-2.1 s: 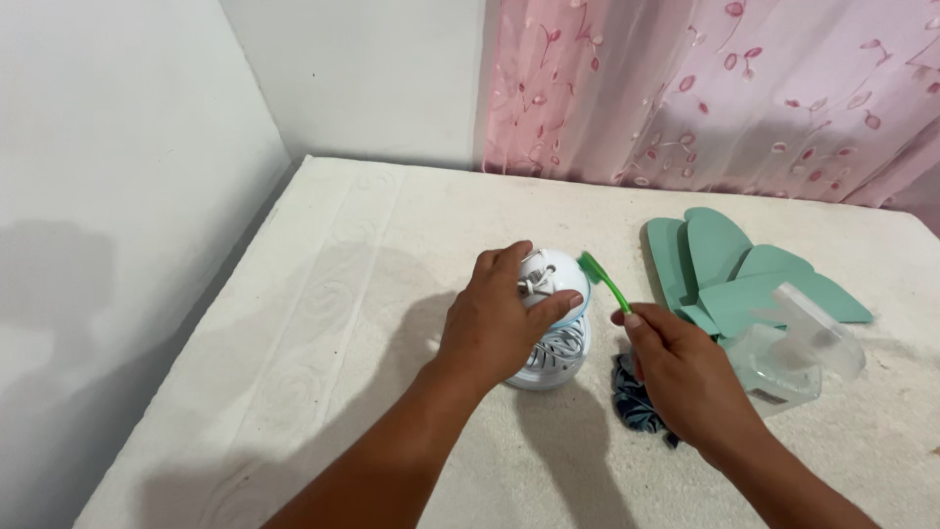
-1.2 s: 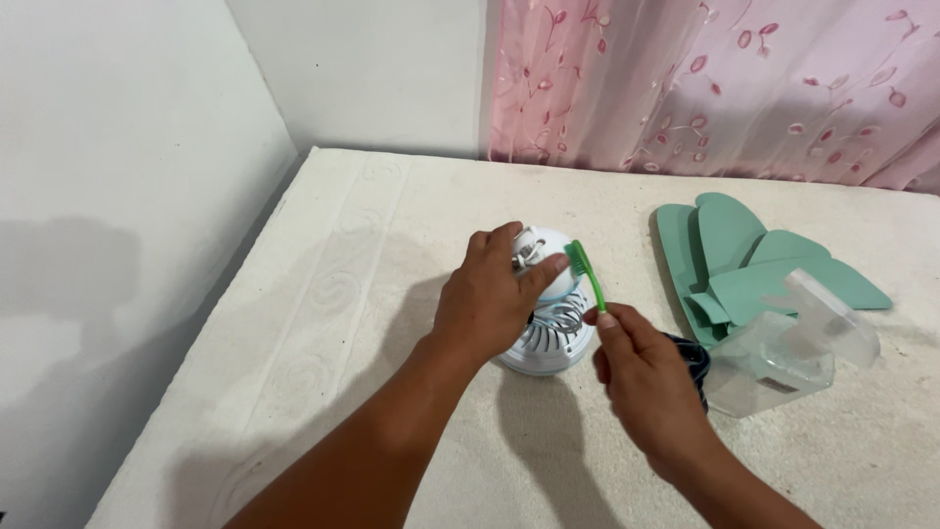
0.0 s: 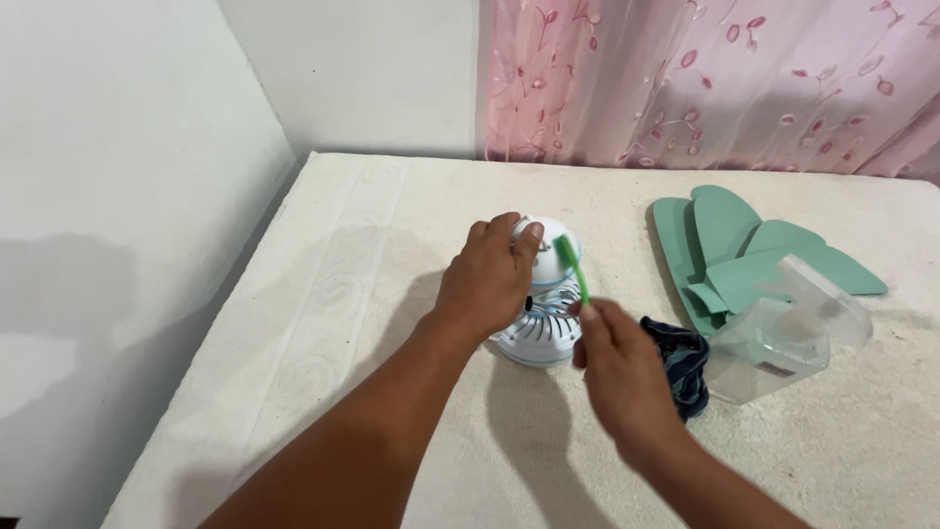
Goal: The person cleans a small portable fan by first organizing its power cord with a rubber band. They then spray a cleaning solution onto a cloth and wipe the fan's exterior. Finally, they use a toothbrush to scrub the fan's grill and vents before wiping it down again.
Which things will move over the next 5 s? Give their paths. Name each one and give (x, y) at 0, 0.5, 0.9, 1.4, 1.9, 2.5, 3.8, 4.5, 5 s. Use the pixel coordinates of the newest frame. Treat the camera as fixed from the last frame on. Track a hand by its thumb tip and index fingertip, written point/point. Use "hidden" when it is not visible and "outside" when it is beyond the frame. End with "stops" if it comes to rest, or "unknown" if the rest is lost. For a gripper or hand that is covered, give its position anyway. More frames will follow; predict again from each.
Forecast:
green toothbrush: (582, 287) (587, 275) (593, 268) (586, 246) (604, 239) (599, 240) (613, 260) (609, 264) (589, 251)
left hand: (534, 225)/(513, 219) (536, 231)/(514, 221) (539, 234)/(517, 222) (549, 248)/(523, 224) stops
right hand: (587, 312)/(568, 319) (592, 295)/(579, 302) (602, 284)/(590, 301) (599, 261)/(602, 268) (625, 255)/(617, 271) (611, 255)/(601, 273) (623, 277)/(618, 290) (618, 279)/(615, 294) (592, 271)/(581, 218)

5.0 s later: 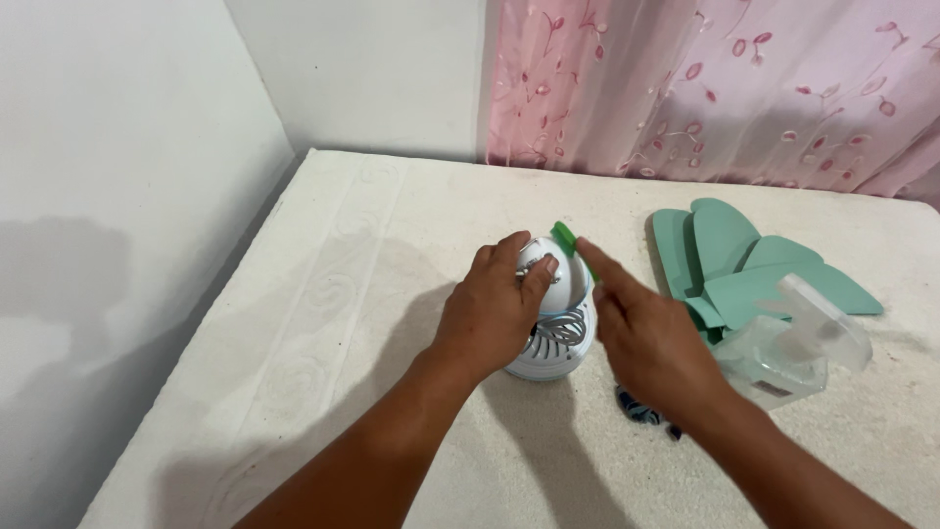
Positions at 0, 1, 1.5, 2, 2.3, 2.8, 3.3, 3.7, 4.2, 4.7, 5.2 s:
green toothbrush: (590, 269) (596, 303) (599, 313) (580, 307) (605, 303) (604, 293) (588, 303) (586, 255) (612, 286) (594, 262) (622, 313)
left hand: (549, 260)/(521, 239) (547, 260)/(520, 240) (546, 260)/(519, 238) (545, 259)/(518, 241) (547, 260)/(518, 241) (545, 258)/(518, 239) (546, 262)/(519, 240) (554, 266)/(528, 239) (551, 265)/(525, 241) (551, 264)/(525, 240) (590, 312)/(516, 251)
right hand: (593, 290)/(583, 235) (598, 339)/(593, 274) (599, 347)/(596, 285) (582, 336)/(581, 276) (600, 324)/(605, 278) (601, 312)/(602, 270) (587, 330)/(581, 277) (591, 272)/(575, 237) (618, 304)/(602, 260) (604, 290)/(587, 243) (620, 330)/(610, 291)

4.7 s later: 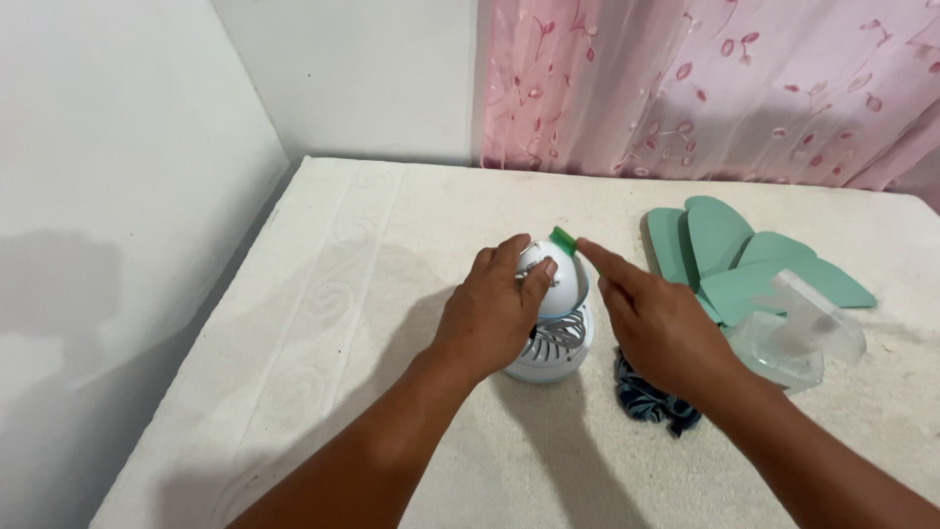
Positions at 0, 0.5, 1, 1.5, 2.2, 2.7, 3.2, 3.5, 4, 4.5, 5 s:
green toothbrush: (590, 262) (620, 311) (621, 303) (606, 294) (589, 297) (596, 292) (600, 278) (620, 320) (612, 296) (603, 309) (600, 300)
left hand: (548, 265)/(522, 242) (588, 311)/(513, 253) (546, 329)/(546, 242) (576, 330)/(550, 236) (572, 331)/(544, 228) (574, 335)/(544, 224) (574, 335)/(547, 223) (588, 326)/(544, 220) (594, 324)/(527, 200) (589, 305)/(480, 224) (581, 317)/(498, 220)
right hand: (601, 289)/(583, 242) (619, 328)/(607, 290) (619, 319)/(612, 280) (602, 308)/(596, 274) (599, 320)/(581, 268) (598, 314)/(587, 264) (598, 289)/(588, 252) (619, 339)/(609, 299) (610, 307)/(600, 271) (603, 326)/(593, 284) (600, 314)/(588, 271)

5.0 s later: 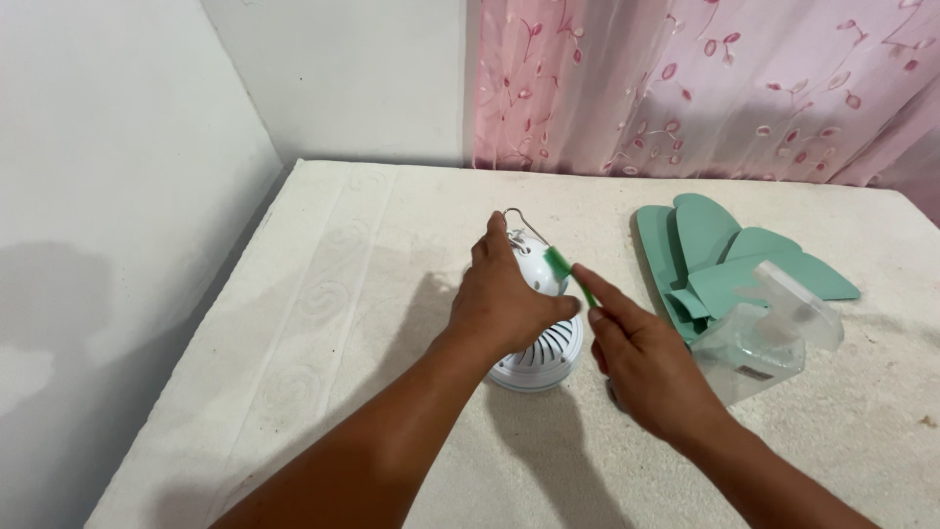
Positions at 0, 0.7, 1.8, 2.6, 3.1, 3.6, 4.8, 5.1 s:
green toothbrush: (589, 297) (576, 299) (579, 294) (577, 319) (575, 304) (576, 294) (585, 288) (586, 301)
left hand: (572, 314)/(489, 220) (551, 311)/(491, 225) (541, 244)/(496, 231) (539, 245)/(499, 232) (543, 240)/(501, 228) (544, 245)/(501, 233) (553, 273)/(494, 231) (555, 278)/(494, 232)
right hand: (589, 310)/(577, 269) (574, 313)/(566, 276) (577, 307)/(565, 260) (579, 339)/(567, 289) (576, 323)/(571, 274) (576, 307)/(566, 266) (581, 301)/(577, 265) (582, 317)/(579, 280)

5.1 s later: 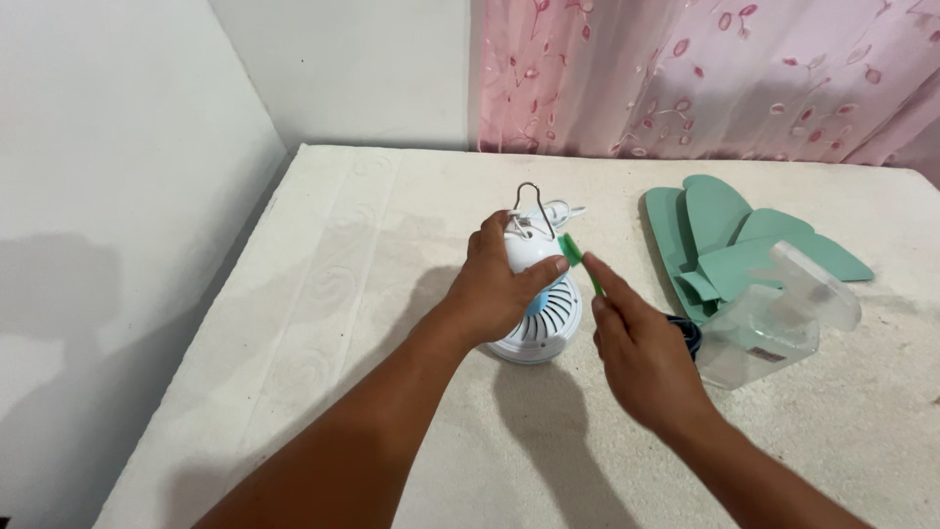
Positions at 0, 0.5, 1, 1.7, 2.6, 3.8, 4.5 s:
green toothbrush: (595, 284) (592, 307) (603, 256) (590, 262) (587, 257) (576, 262) (571, 253)
left hand: (564, 260)/(501, 215) (559, 253)/(496, 218) (579, 290)/(516, 219) (574, 281)/(491, 222) (554, 288)/(488, 221) (551, 296)/(489, 222) (553, 286)/(490, 214)
right hand: (591, 299)/(588, 262) (592, 324)/(583, 279) (599, 270)/(592, 234) (593, 288)/(579, 236) (587, 267)/(581, 241) (575, 274)/(572, 246) (571, 264)/(571, 233)

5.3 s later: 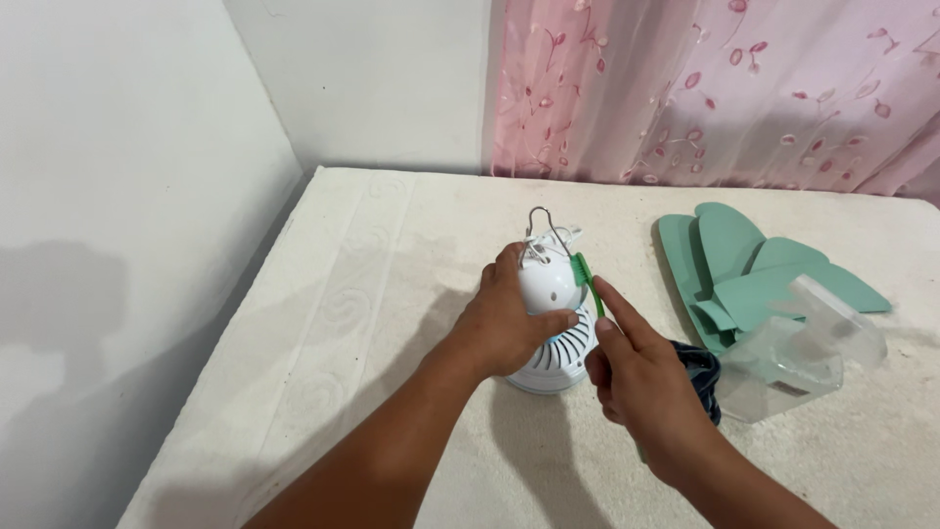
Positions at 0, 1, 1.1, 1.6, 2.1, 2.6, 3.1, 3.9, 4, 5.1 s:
green toothbrush: (598, 303) (605, 293) (607, 297) (609, 323) (606, 303) (591, 246) (597, 279) (600, 280) (590, 265) (608, 308)
left hand: (575, 322)/(516, 243) (588, 286)/(514, 251) (597, 273)/(514, 246) (579, 293)/(535, 224) (600, 268)/(545, 255) (527, 241)/(523, 245) (515, 243)/(503, 258) (522, 252)/(517, 265) stops
right hand: (596, 319)/(594, 286) (603, 303)/(602, 275) (606, 310)/(605, 284) (612, 332)/(602, 306) (605, 307)/(595, 278) (590, 262)/(576, 223) (593, 296)/(584, 253) (596, 289)/(590, 259) (591, 275)/(580, 251) (600, 319)/(604, 280)

